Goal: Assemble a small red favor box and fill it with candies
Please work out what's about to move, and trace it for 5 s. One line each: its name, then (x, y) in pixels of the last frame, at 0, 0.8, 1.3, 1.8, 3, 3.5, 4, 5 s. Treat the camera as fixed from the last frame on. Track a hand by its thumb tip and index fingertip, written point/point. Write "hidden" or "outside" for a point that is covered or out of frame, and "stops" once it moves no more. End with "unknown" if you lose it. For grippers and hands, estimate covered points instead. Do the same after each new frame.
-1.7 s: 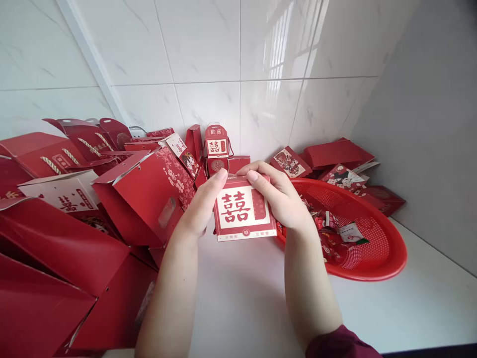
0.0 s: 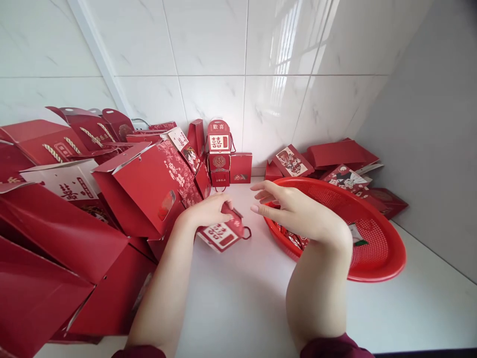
red favor box with cream double-happiness label: (223, 231) (222, 223) (229, 213) (215, 186) (219, 186) stops
red favor box with round gold emblem and white interior: (385, 202) (385, 202) (385, 202) (385, 202) (385, 202) (385, 202) (389, 199) (234, 233)
left hand: (228, 217)/(232, 211) (221, 207)/(222, 204) (233, 205)/(230, 189) (229, 179)/(227, 172) (255, 225)/(251, 211) stops
right hand: (253, 206)/(250, 192) (261, 202)/(258, 191) (272, 205)/(266, 192) (278, 213)/(270, 191) unknown

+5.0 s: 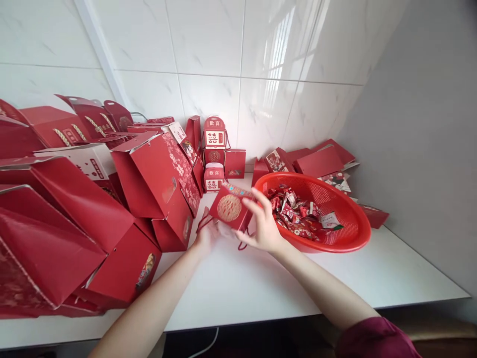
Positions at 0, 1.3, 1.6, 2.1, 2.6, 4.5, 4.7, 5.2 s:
red favor box with round gold emblem and white interior: (230, 209) (227, 217) (228, 226) (230, 227) (229, 220) (230, 222) (231, 220) (232, 218)
right hand: (238, 228)/(243, 204) (241, 237)/(239, 232) (238, 239)/(242, 211) (236, 249)/(234, 220) (251, 228)/(246, 214) (239, 233)/(233, 225) (239, 231)/(237, 230) (246, 225)/(243, 209)

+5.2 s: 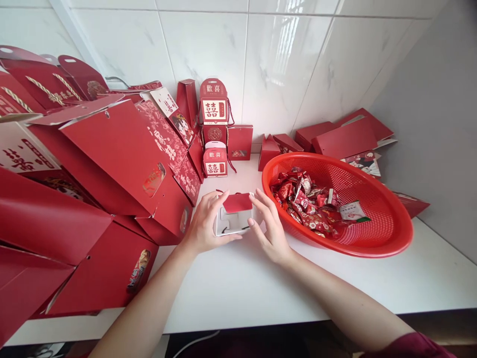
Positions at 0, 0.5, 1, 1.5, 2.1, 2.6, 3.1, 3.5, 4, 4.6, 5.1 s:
red favor box with round gold emblem and white interior: (235, 216) (236, 224) (239, 227) (245, 229) (237, 219) (239, 229) (239, 228) (238, 228) (239, 228) (234, 219) (235, 211)
left hand: (242, 237)/(229, 192) (243, 251)/(236, 198) (242, 258)/(241, 206) (249, 262)/(248, 205) (240, 237)/(215, 191) (241, 262)/(213, 193) (242, 259)/(225, 198) (240, 261)/(225, 201) (237, 258)/(222, 191) (233, 225)/(218, 189) (236, 222)/(224, 190)
right hand: (252, 221)/(248, 201) (252, 225)/(249, 205) (250, 217)/(248, 198) (257, 208)/(250, 208) (243, 245)/(246, 197) (241, 260)/(258, 196) (241, 260)/(260, 195) (241, 260)/(255, 198) (241, 261)/(252, 204) (239, 240)/(248, 196) (336, 295)/(296, 263)

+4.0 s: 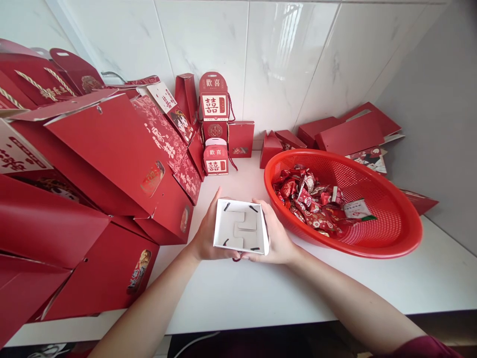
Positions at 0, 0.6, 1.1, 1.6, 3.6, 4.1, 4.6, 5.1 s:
red favor box with round gold emblem and white interior: (241, 228) (236, 218) (236, 210) (237, 211) hidden (239, 214) stops
white and green snack packet: (357, 210) (357, 210) (357, 210) hidden (232, 209) stops
left hand: (239, 259)/(223, 190) (235, 225)/(219, 188) (238, 221)/(224, 188) (239, 221)/(228, 190) unknown
right hand: (243, 261)/(254, 203) (241, 239)/(250, 194) (344, 300)/(301, 265) unknown

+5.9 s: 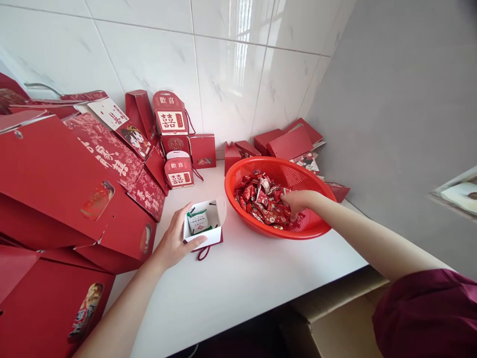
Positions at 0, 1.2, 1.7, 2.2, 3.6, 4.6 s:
right hand: (295, 224)/(287, 209) (294, 221)/(281, 208) (293, 219)/(281, 209) (286, 201)/(281, 201) (266, 187)/(272, 195) (270, 194)/(271, 199)

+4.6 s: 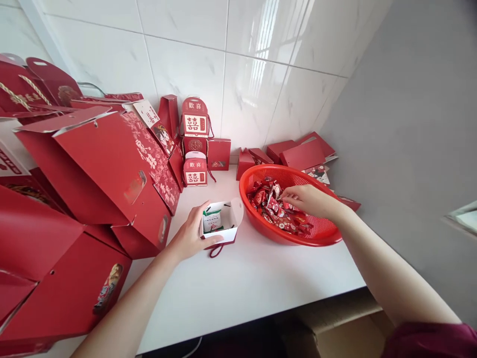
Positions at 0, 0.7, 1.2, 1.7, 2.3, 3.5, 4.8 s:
right hand: (284, 197)/(284, 203) (308, 212)/(303, 213) unknown

